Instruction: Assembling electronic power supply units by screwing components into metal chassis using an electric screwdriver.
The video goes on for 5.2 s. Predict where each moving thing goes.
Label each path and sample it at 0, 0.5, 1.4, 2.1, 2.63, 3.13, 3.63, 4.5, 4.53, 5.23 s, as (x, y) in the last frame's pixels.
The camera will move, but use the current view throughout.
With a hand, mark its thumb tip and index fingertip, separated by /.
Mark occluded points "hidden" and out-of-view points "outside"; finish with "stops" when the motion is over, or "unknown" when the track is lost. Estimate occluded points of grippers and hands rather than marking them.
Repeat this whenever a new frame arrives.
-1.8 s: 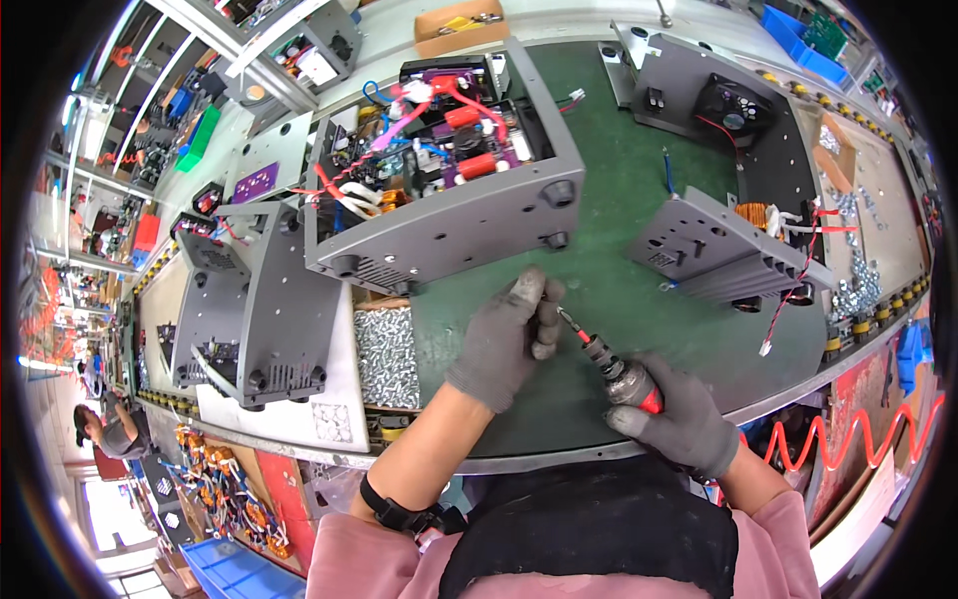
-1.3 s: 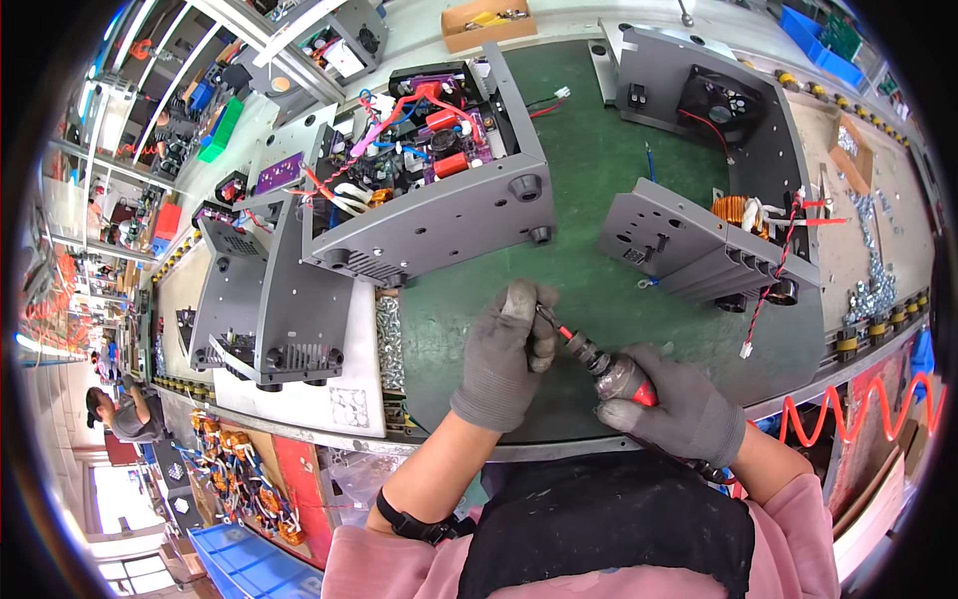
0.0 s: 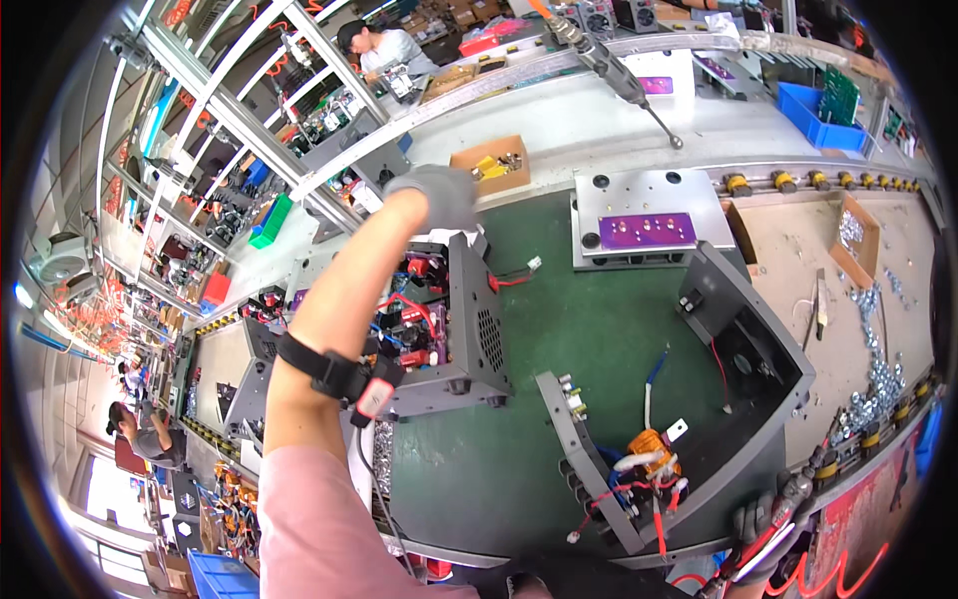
red power screwdriver: (781, 509) (780, 504) (785, 551) (790, 497) (799, 467) (802, 459) (812, 482) (716, 539) (715, 540) (708, 536)
grey metal chassis with fan and coil: (689, 427) (689, 427) (689, 427) (681, 413) (665, 399) (662, 395) (660, 376) stops
purple circuit board with heatsinks: hidden (459, 231) (681, 319) (682, 341) (677, 339) (690, 344) (715, 352) stops
left hand: (486, 236)/(479, 222) (429, 271)/(425, 245) (707, 235)/(697, 265) (720, 284)/(712, 305) (700, 281)/(690, 286) (708, 296)/(678, 295) outside/(739, 596) (695, 434)/(699, 443) (692, 435)/(697, 446) (674, 540)/(688, 487)
right hand: (809, 498)/(781, 484) (805, 495)/(780, 467) (805, 566)/(774, 514) (759, 544)/(797, 478) (792, 501)/(813, 449) (796, 487)/(821, 439) (785, 506)/(823, 467) (687, 558)/(727, 518) (685, 559)/(726, 519) (663, 576)/(706, 514)

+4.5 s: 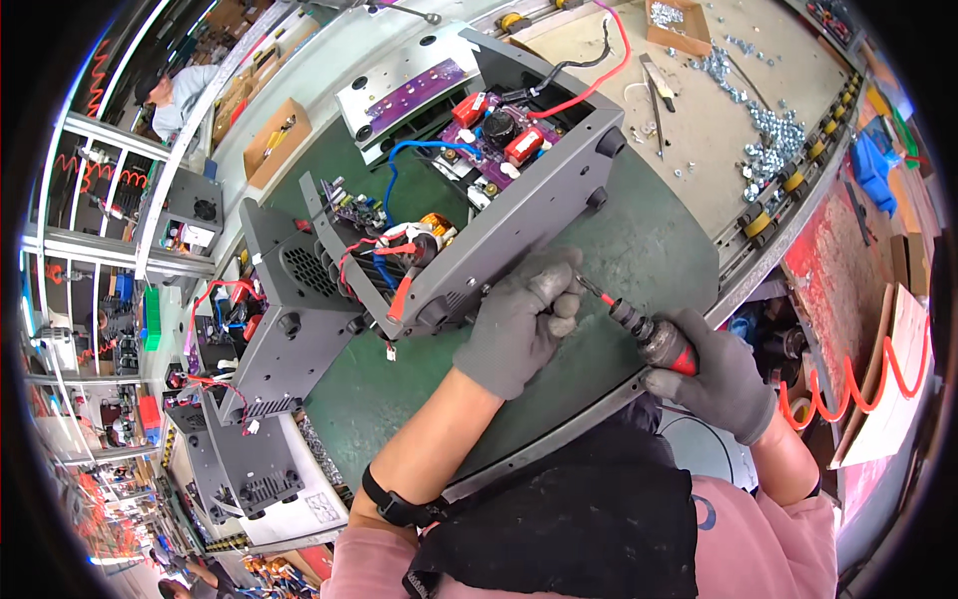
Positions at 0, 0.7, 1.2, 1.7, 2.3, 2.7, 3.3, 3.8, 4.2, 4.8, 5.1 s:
red power screwdriver: (669, 349) (653, 347) (634, 336) (633, 326) (657, 366) (647, 371) (636, 380) (635, 378) (639, 381) (633, 387) (628, 387)
grey metal chassis with fan and coil: (472, 210) (472, 210) (477, 187) (475, 183) (466, 205) stops
left hand: (554, 249)/(576, 261) (589, 368)/(567, 299) (478, 256)/(472, 205) (490, 253)/(482, 208) (550, 277)/(568, 280) (550, 265)/(562, 297) (538, 274)/(560, 298) (549, 278)/(579, 311) (533, 281)/(560, 298) (527, 284)/(564, 296) (526, 282)/(570, 291)
right hand: (648, 386)/(667, 321) (627, 417)/(636, 325) (607, 402)/(622, 306) (611, 380)/(626, 299) (637, 402)/(651, 342) (628, 406)/(637, 350) (621, 395)/(622, 372) (620, 396)/(617, 370) (627, 400)/(625, 369) (619, 405)/(616, 380) (615, 402)/(605, 385)

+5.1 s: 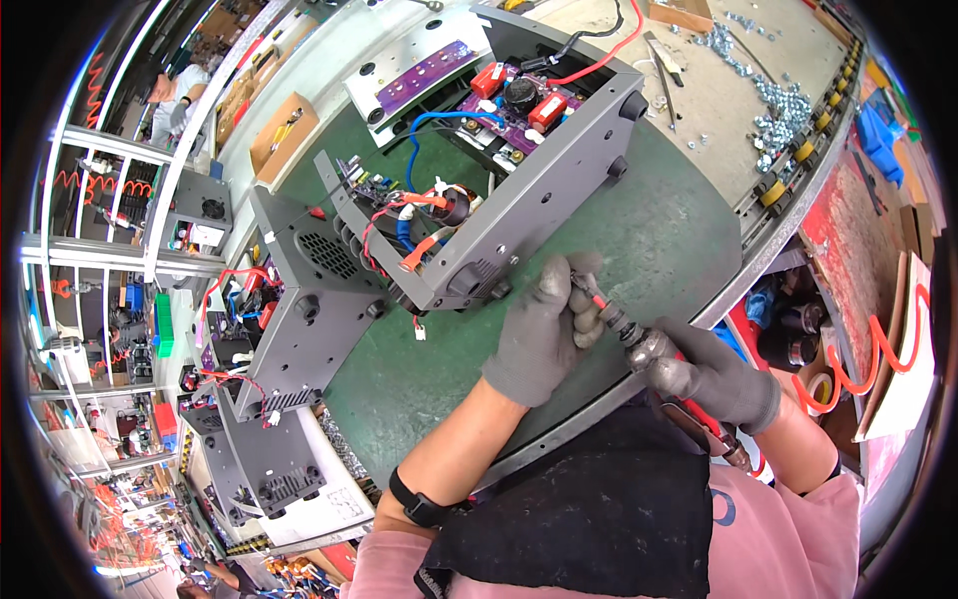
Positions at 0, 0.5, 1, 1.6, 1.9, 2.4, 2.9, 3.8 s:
red power screwdriver: (660, 356) (646, 309) (646, 300) (686, 302) (686, 328) (675, 331) (688, 254) (681, 271)
grey metal chassis with fan and coil: (484, 177) (497, 161) (497, 158) (485, 175) (485, 175) (485, 175) (485, 175) (511, 134)
left hand: (551, 252)/(594, 262) (519, 183)/(503, 158) (539, 187)/(505, 165) (613, 304)/(622, 282) (580, 248)/(596, 246) (582, 240)/(592, 231) (565, 204)/(520, 153) (589, 166)/(588, 117)
right hand: (650, 371)/(635, 357) (630, 363)/(639, 289) (631, 355)/(642, 281) (665, 341)/(683, 273) (667, 362)/(681, 295) (661, 357)/(666, 309) (669, 305)/(685, 230) (677, 312)/(666, 241)

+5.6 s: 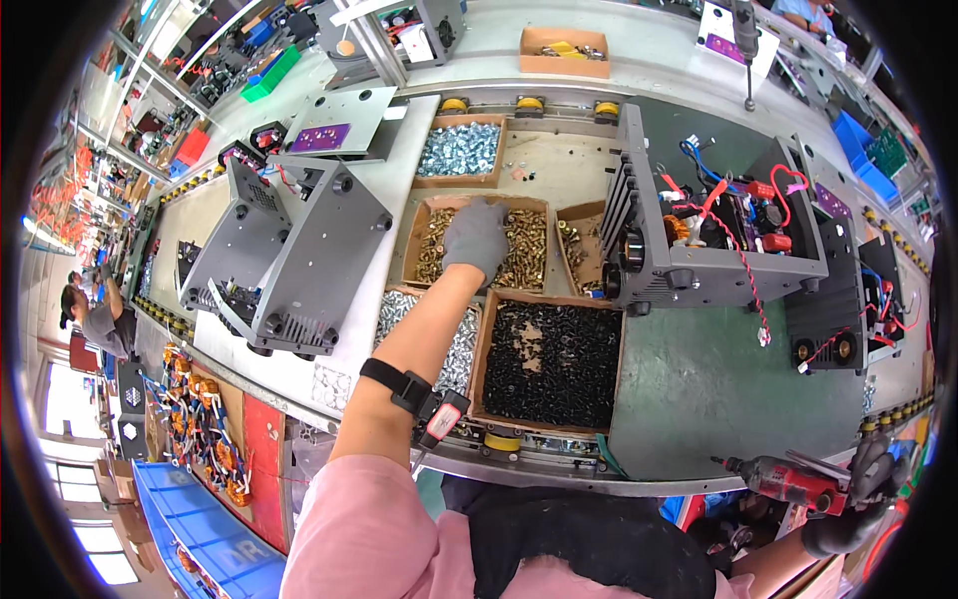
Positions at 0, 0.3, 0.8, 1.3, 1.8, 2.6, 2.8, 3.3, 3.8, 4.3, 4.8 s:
red power screwdriver: (790, 482) (781, 485) (786, 465) (774, 469) (817, 476) (854, 487) (857, 489) hidden hidden hidden hidden
grey metal chassis with fan and coil: (841, 299) (841, 299) (841, 299) (841, 299) (841, 299) (841, 299) (841, 299) (858, 302) (811, 415) (828, 430) (828, 430)
handful of brass screws: hidden hidden (472, 229) (467, 248) (556, 301) (731, 416) (756, 417) hidden hidden hidden hidden
left hand: (494, 230)/(499, 218) (485, 234)/(492, 228) (459, 203)/(476, 195) (477, 250)/(465, 245) (660, 347)/(650, 356) (759, 384)/(742, 415) (785, 385)/(763, 416) (842, 369)/(849, 337) (755, 463)/(768, 424) (825, 428)/(830, 407) (799, 385)/(791, 378)
right hand: (882, 514)/(902, 453) (807, 541)/(839, 449) (759, 485)/(779, 429) (732, 491)/(757, 436) (833, 510)/(857, 458) (830, 529)/(872, 477) (838, 531)/(870, 488) unknown

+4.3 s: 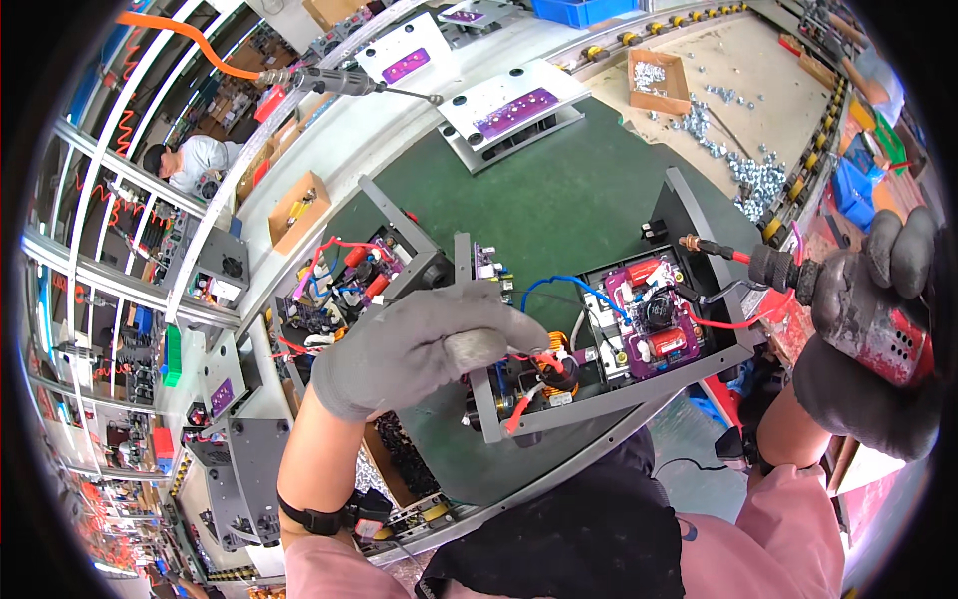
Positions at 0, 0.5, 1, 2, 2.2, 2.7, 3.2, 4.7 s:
red power screwdriver: (880, 323) (826, 315) (756, 230) (752, 232) (774, 243) (828, 283) (812, 371) (640, 149)
left hand: (520, 378)/(545, 336) (552, 320)/(545, 319) (575, 318)/(556, 308) (583, 318)/(563, 308) (592, 308)/(569, 292) (585, 212)/(573, 263) (599, 204)/(580, 264) (554, 297)/(543, 273)

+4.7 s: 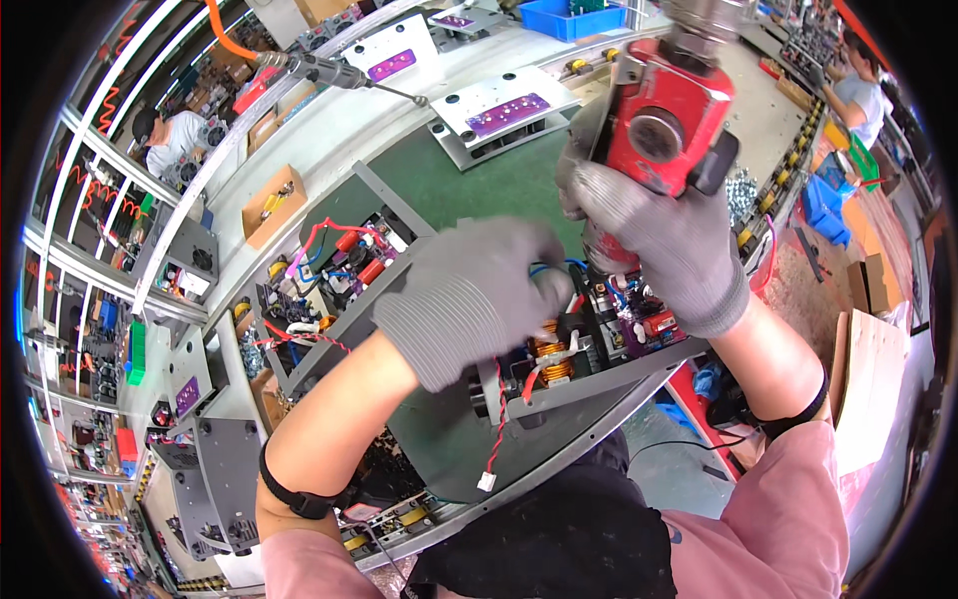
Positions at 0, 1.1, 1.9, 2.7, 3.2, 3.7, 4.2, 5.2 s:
red power screwdriver: (651, 150) (795, 250) (806, 282) (835, 260) (835, 266) (831, 304) (802, 327) (708, 301)
left hand: (547, 291)/(535, 269) (584, 178)/(594, 233) (588, 202)/(608, 251) (565, 318)/(541, 310) (548, 333)/(537, 315) (561, 354)/(557, 345) (577, 338)/(565, 333) (567, 359)/(565, 358)
right hand: (577, 175)/(588, 131) (850, 289)/(830, 133) (854, 338)/(868, 164) (906, 291)/(858, 173) (899, 298)/(860, 188) (893, 360)/(884, 235) (846, 384)/(870, 275) (643, 323)/(666, 222)

